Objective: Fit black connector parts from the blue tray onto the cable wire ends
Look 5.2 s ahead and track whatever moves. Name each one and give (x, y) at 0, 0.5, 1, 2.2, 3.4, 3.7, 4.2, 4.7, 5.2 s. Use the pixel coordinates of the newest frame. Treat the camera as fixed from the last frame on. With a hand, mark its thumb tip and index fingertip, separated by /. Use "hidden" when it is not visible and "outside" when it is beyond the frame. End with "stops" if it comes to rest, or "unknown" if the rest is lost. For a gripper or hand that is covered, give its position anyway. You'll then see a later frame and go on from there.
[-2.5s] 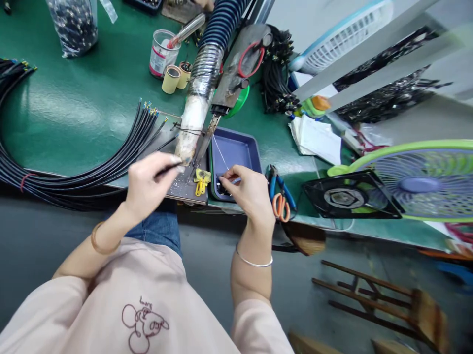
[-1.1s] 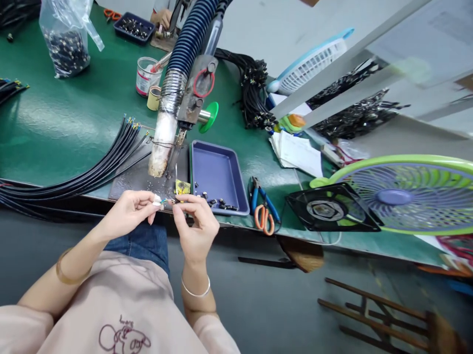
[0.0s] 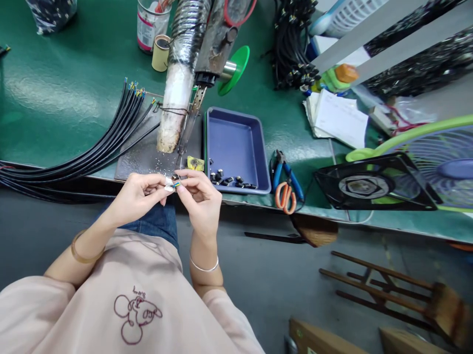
black cable with colored wire ends: (167, 186) (164, 181) (163, 179) (164, 172) (165, 167) (164, 169) (165, 177) stops
small black connector: (176, 178) (179, 176) (182, 181) (178, 173) (180, 168) (180, 170) (181, 175) (179, 178) (177, 182)
left hand: (175, 190)/(169, 200) (171, 184)/(164, 196) (173, 184)/(166, 191) (174, 177)/(166, 187) (175, 172)/(166, 182) (180, 174)/(167, 183) (176, 185)/(171, 182) (171, 179)/(162, 201) (177, 182)/(162, 199)
right hand: (177, 185)/(174, 187) (186, 186)/(180, 184) (185, 189)/(184, 190) (179, 181)/(179, 184) (181, 175)/(177, 180) (182, 179)/(178, 183) (184, 179)/(182, 183) (184, 179)/(186, 185) (178, 189)/(176, 195)

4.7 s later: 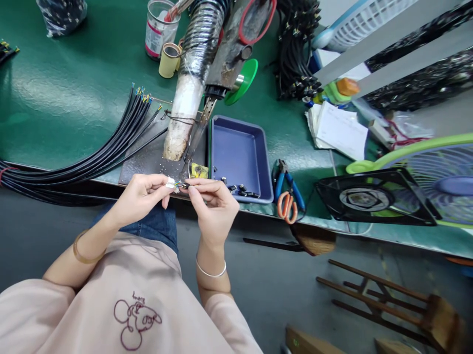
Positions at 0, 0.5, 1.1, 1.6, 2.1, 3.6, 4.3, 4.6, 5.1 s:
small black connector: (185, 185) (183, 189) (184, 190) (184, 190) (183, 185) (185, 178) (186, 175) (184, 178) (186, 182)
thin silver solder wire: (189, 163) (191, 166) (197, 162) (195, 163) (196, 163) (203, 153) (199, 154) (201, 156) (196, 162)
left hand: (177, 186)/(167, 207) (183, 189)/(167, 206) (177, 193)/(172, 202) (178, 193)/(173, 202) (176, 192)/(173, 200) (175, 182)/(172, 191) (176, 179)/(173, 188) (176, 181)/(172, 190) (175, 188)/(173, 193)
right hand: (189, 187)/(191, 192) (183, 196)/(181, 203) (183, 199)/(183, 207) (189, 200)/(187, 204) (188, 202)/(188, 203) (186, 183)/(183, 189) (186, 180)/(184, 186) (184, 186)/(182, 193) (189, 186)/(189, 191)

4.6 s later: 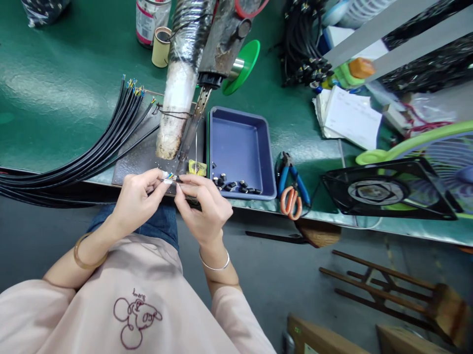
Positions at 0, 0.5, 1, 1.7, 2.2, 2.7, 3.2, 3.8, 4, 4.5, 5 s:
black cable with colored wire ends: (163, 178) (165, 184) (164, 189) (159, 193) (157, 184) (160, 179) (160, 177) (159, 180) (158, 180) (161, 181) (162, 189)
small black connector: (179, 178) (181, 182) (181, 187) (178, 191) (179, 180) (182, 174) (182, 172) (181, 175) (181, 173) (183, 174) (185, 184)
thin silver solder wire: (196, 153) (191, 161) (188, 163) (189, 163) (205, 152) (199, 150) (195, 150) (198, 150) (199, 150) (196, 151) (203, 152)
left hand: (170, 181)/(167, 190) (170, 188)/(168, 193) (170, 190)/(168, 202) (166, 195)/(167, 204) (167, 184)/(162, 195) (170, 179)/(167, 188) (169, 177)/(167, 185) (169, 181)/(167, 189) (168, 179)/(167, 188) (169, 179)/(167, 190) (168, 188)/(170, 198)
right hand: (179, 186)/(177, 194) (184, 185)/(184, 191) (184, 187)/(190, 194) (182, 193)/(185, 202) (218, 192)/(219, 189) (183, 184)/(180, 190) (182, 181)/(177, 185) (181, 183)/(179, 191) (181, 180)/(179, 186) (183, 181)/(182, 189) (189, 183)/(187, 185)

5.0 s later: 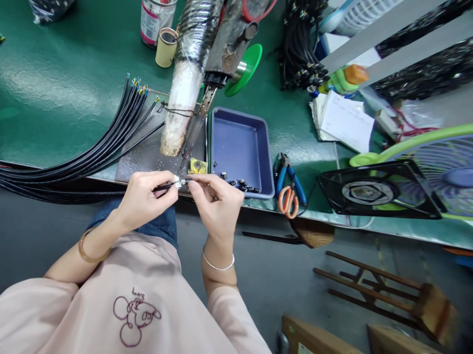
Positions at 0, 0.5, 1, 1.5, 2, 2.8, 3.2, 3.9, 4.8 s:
black cable with colored wire ends: (165, 186) (165, 192) (160, 190) (158, 185) (160, 176) (159, 176) (159, 180) (160, 187) (158, 186)
small black connector: (188, 181) (186, 183) (184, 184) (184, 184) (185, 170) (186, 169) (184, 175) (185, 183) (185, 180)
thin silver solder wire: (206, 149) (200, 154) (198, 154) (205, 160) (201, 150) (199, 149) (199, 150) (201, 153) (206, 153)
left hand: (172, 184)/(173, 194) (173, 192)/(175, 194) (171, 189)/(170, 202) (173, 187)/(178, 193) (174, 177)/(180, 176) (174, 175)/(180, 175) (173, 180)/(181, 181) (172, 187)/(176, 195) (173, 184)/(176, 189)
right hand: (192, 180)/(189, 183) (187, 181)/(183, 183) (184, 183)/(179, 183) (212, 188)/(209, 177) (187, 179)/(185, 186) (186, 178)/(182, 184) (186, 184)/(184, 189) (188, 183)/(183, 185) (221, 190)/(226, 182)

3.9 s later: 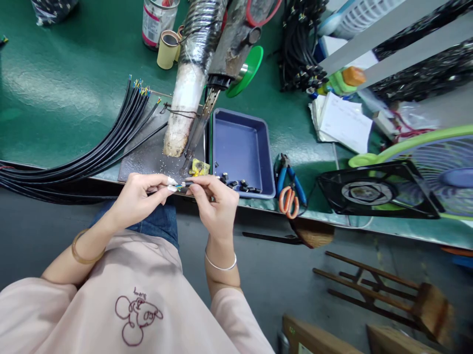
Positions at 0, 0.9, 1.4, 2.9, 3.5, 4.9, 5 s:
black cable with colored wire ends: (163, 187) (161, 186) (164, 177) (163, 176) (163, 191) stops
small black connector: (188, 183) (188, 181) (186, 173) (185, 173) (190, 191) (186, 187) (186, 187)
thin silver solder wire: (204, 153) (210, 154) (204, 151) (201, 150) (216, 154) (203, 149) (203, 148)
left hand: (175, 188)/(179, 195) (176, 185)/(179, 189) (179, 178)/(178, 186) (179, 177)/(177, 184) (176, 192)/(175, 202) (174, 192)/(180, 191) (176, 192)/(181, 191)
right hand: (191, 183)/(185, 185) (224, 190)/(230, 182) (187, 180)/(187, 191) (186, 180)/(184, 190) (213, 191)/(209, 189) (190, 183)/(183, 192) (190, 182)/(184, 192)

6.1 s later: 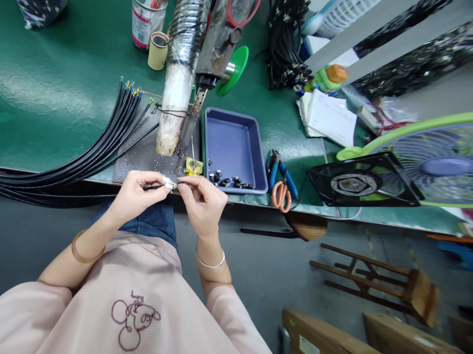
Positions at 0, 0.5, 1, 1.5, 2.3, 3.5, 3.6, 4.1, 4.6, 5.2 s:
black cable with colored wire ends: (156, 186) (157, 190) (156, 185) (155, 199) (158, 181) (159, 172) (159, 171) (158, 175) (158, 178) (158, 190)
small black connector: (178, 184) (182, 190) (180, 186) (182, 204) (181, 181) (182, 169) (182, 169) (181, 173) (181, 174) (181, 185)
thin silver solder wire: (193, 149) (215, 138) (243, 125) (220, 146) stops
left hand: (172, 189)/(172, 192) (171, 193)/(168, 200) (171, 190)/(166, 197) (170, 208)/(170, 212) (174, 186)/(171, 191) (176, 174)/(175, 177) (176, 174)/(176, 177) (176, 177)/(173, 181) (175, 179)/(174, 186) (168, 189)/(166, 197)

